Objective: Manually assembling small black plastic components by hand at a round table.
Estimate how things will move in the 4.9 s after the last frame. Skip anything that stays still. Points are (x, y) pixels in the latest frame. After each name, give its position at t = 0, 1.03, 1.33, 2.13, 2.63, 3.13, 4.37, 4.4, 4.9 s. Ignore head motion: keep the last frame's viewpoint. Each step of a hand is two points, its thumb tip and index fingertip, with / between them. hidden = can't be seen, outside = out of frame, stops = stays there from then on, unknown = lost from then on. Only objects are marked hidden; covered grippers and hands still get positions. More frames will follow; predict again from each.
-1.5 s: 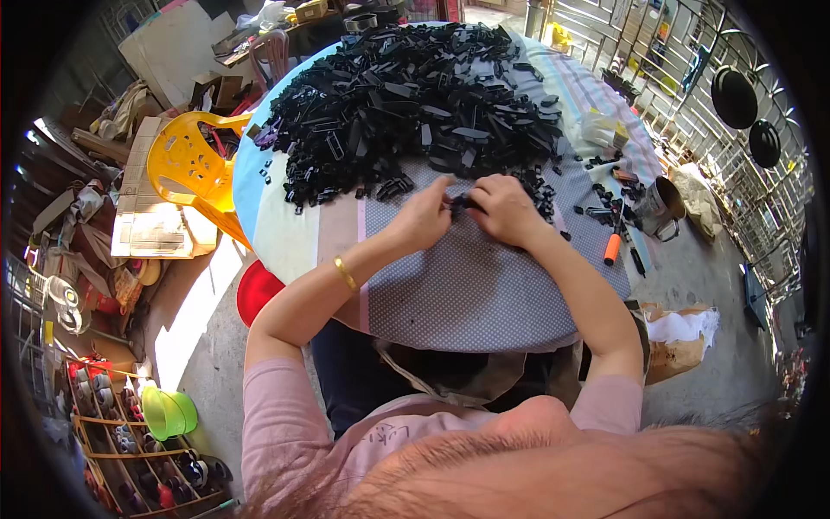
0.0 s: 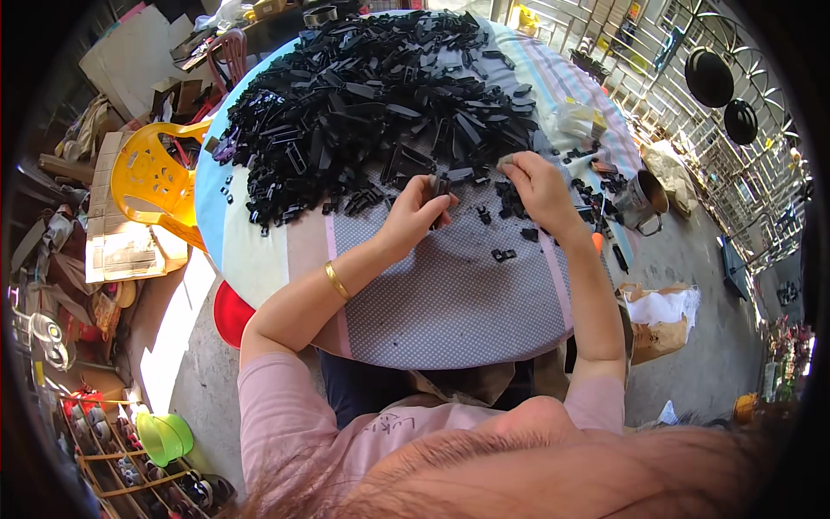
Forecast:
long black plastic shell: (438, 199) (449, 205) (449, 205) (443, 207) (461, 186) (460, 211) (445, 205) (444, 204) (477, 204)
left hand: (445, 197)/(443, 188) (450, 191)/(459, 181) (447, 191)/(457, 180) (438, 187)/(451, 174) (451, 197)/(465, 184) (450, 193)/(461, 182) (452, 189)/(455, 185) (450, 185)/(456, 180) (479, 188)/(475, 163)
right hand: (506, 168)/(506, 164) (473, 187)/(471, 180) (474, 186)/(472, 178) (467, 197)/(466, 186) (477, 186)/(477, 178) (475, 193)/(478, 189) (457, 209)/(462, 203) (454, 205)/(461, 198) (492, 208)/(483, 183)

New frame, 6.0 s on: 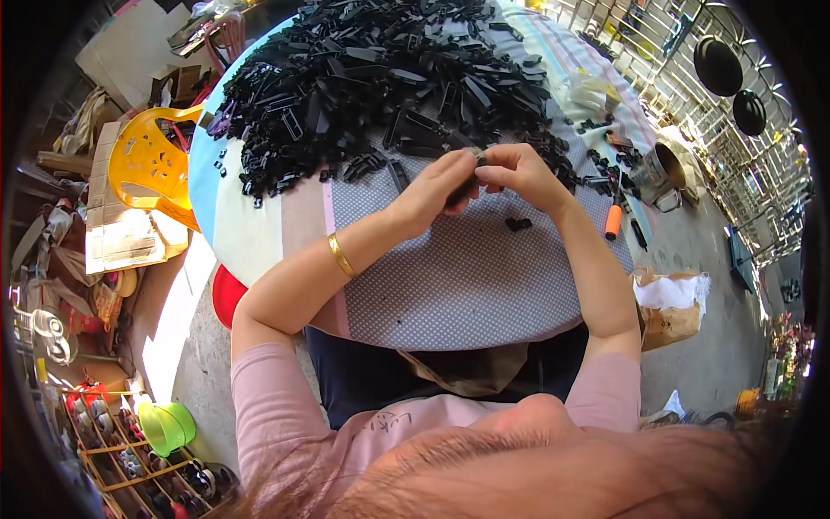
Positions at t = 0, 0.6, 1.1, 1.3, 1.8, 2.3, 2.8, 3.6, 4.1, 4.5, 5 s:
long black plastic shell: (463, 188) (442, 166) (459, 168) (461, 168) (458, 177) (455, 183) (463, 200) (475, 288) stops
long black plastic shell: hidden hidden hidden hidden hidden hidden hidden (467, 142) (463, 163) (468, 177) (471, 168)
left hand: (467, 159)/(485, 162) (441, 148)/(459, 145) (443, 143)/(457, 140) (446, 147)/(460, 143) (454, 153)/(460, 148) (455, 155)/(446, 152) (479, 181)/(485, 170) (467, 158)/(465, 139) (458, 146)/(471, 155) (472, 159)/(480, 166) (466, 170)/(463, 165)
right hand: (476, 171)/(473, 176) (529, 149)/(529, 137) (490, 170)/(495, 155) (480, 171)/(486, 152) (480, 174)/(480, 165) (463, 196)/(472, 192) (524, 160)/(525, 151) (506, 148)/(504, 134) (494, 156)/(495, 143) (485, 162)/(491, 160) (477, 183)/(485, 185)

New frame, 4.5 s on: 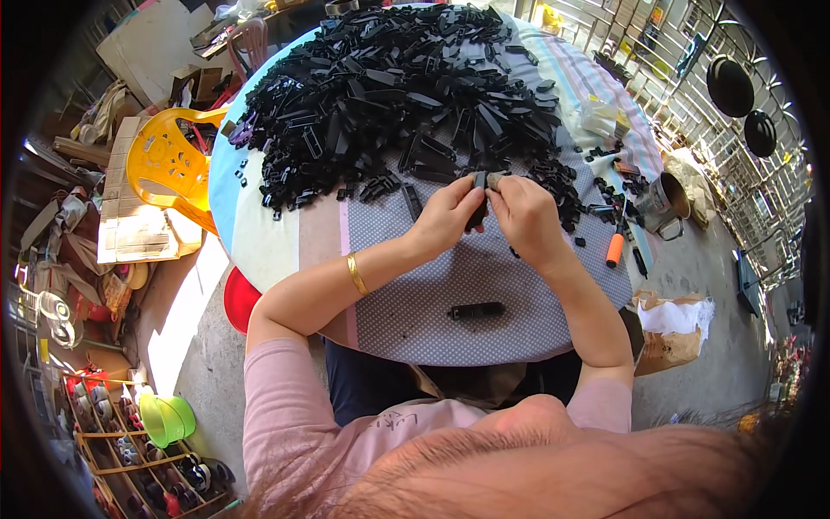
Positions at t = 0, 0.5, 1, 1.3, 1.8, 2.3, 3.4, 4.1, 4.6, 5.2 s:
long black plastic shell: (477, 205) (481, 196) (472, 195) (466, 201) (471, 201) (469, 207) (495, 294) stops
long black plastic shell: hidden hidden hidden hidden hidden hidden (461, 183) (472, 204) stops
left hand: (482, 188)/(490, 194) (476, 198)/(474, 193) (467, 171)/(487, 184) (476, 183)/(487, 197) (467, 176)/(479, 185) (477, 180)/(469, 189) (479, 199)/(454, 176) (476, 187)/(488, 185) (475, 183)/(484, 180) (475, 184)/(482, 181)
right hand: (494, 191)/(500, 190) (486, 211)/(494, 213) (539, 184)/(545, 181) (552, 189)/(551, 182) (491, 199)/(492, 187) (482, 209)/(489, 207) (550, 177)/(551, 174) (491, 182)/(496, 177) (491, 185)/(502, 185) (495, 189)/(499, 183)

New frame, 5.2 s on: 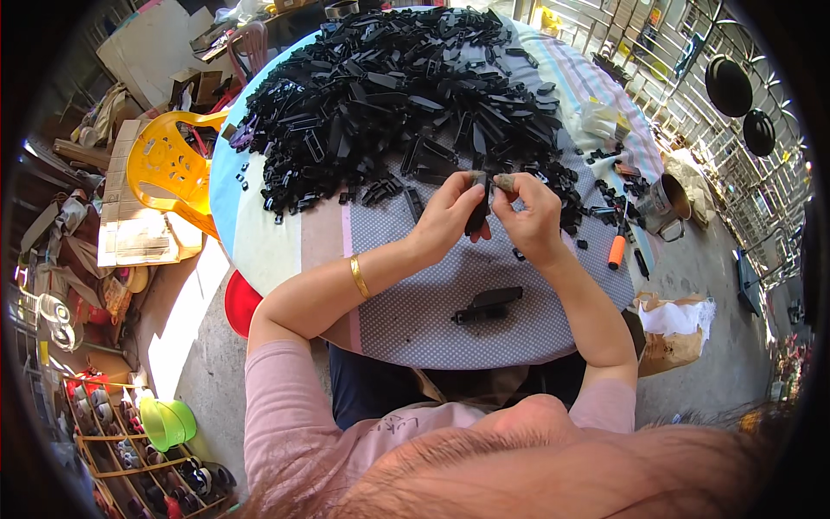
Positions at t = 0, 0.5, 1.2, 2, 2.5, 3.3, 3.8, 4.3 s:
long black plastic shell: (479, 205) (483, 200) (482, 204) (481, 199) (478, 197) (469, 210) (503, 266) (489, 281)
long black plastic shell: (415, 204) (415, 204) (415, 204) (415, 204) (415, 204) (415, 204) (415, 204) (436, 220)
left hand: (478, 187)/(484, 185) (482, 190)/(479, 195) (488, 181)/(499, 191) (468, 176)/(482, 182) (469, 173)/(479, 175) (473, 186)/(464, 183) (512, 286)/(519, 258) (453, 210)/(432, 175)
right hand: (498, 192)/(501, 186) (489, 206)/(497, 206) (521, 183)/(522, 180) (503, 183)/(498, 168) (499, 187)/(501, 185) (474, 229)/(482, 221) (573, 163)/(572, 153) (576, 174)/(578, 171)

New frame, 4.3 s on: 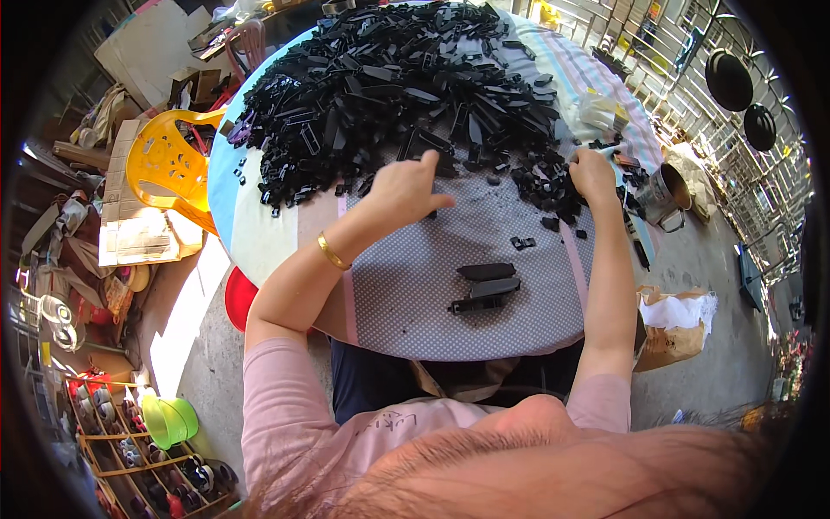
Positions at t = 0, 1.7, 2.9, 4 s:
long black plastic shell: (431, 210) (461, 180) (475, 185) (463, 191)
left hand: (448, 201)/(427, 166) (456, 164)/(470, 171) (473, 187)/(468, 194) (458, 165)/(473, 177)
right hand: (573, 165)/(575, 162) (499, 163)/(501, 157) (477, 200)/(485, 199) (483, 180)/(481, 165)

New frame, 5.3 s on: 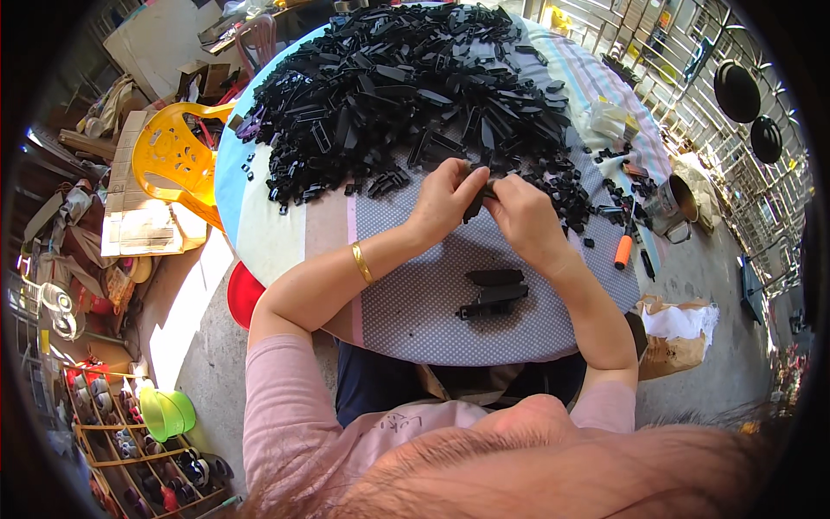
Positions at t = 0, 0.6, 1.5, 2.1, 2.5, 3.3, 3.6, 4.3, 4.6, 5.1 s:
long black plastic shell: (475, 201) (466, 191) (489, 264) stops
long black plastic shell: hidden hidden (450, 170) (464, 172) (489, 179) (483, 203) (479, 199) (486, 208) (480, 204) (467, 195)
long black plastic shell: hidden hidden (458, 181) (483, 215) stops
small black plastic clip: hidden hidden hidden (519, 163) (498, 174) (497, 179) (500, 181) (496, 182) hidden hidden
left hand: (483, 171)/(470, 181) (470, 160)/(461, 161) (450, 181)/(449, 164) (461, 149)/(472, 148) (481, 172)/(500, 171) (486, 178)/(486, 181) (479, 171)/(487, 188) (490, 189)/(488, 190) (485, 180)/(490, 185) (482, 171)/(491, 182)
right hand: (488, 201)/(494, 194) (469, 229)/(473, 216) (534, 194)/(534, 185) (519, 172)/(518, 155) (505, 178)/(500, 171) (499, 197)/(508, 198) (508, 188)/(521, 193) (497, 206)/(503, 206) (495, 209)/(505, 204) (553, 167)/(558, 158)

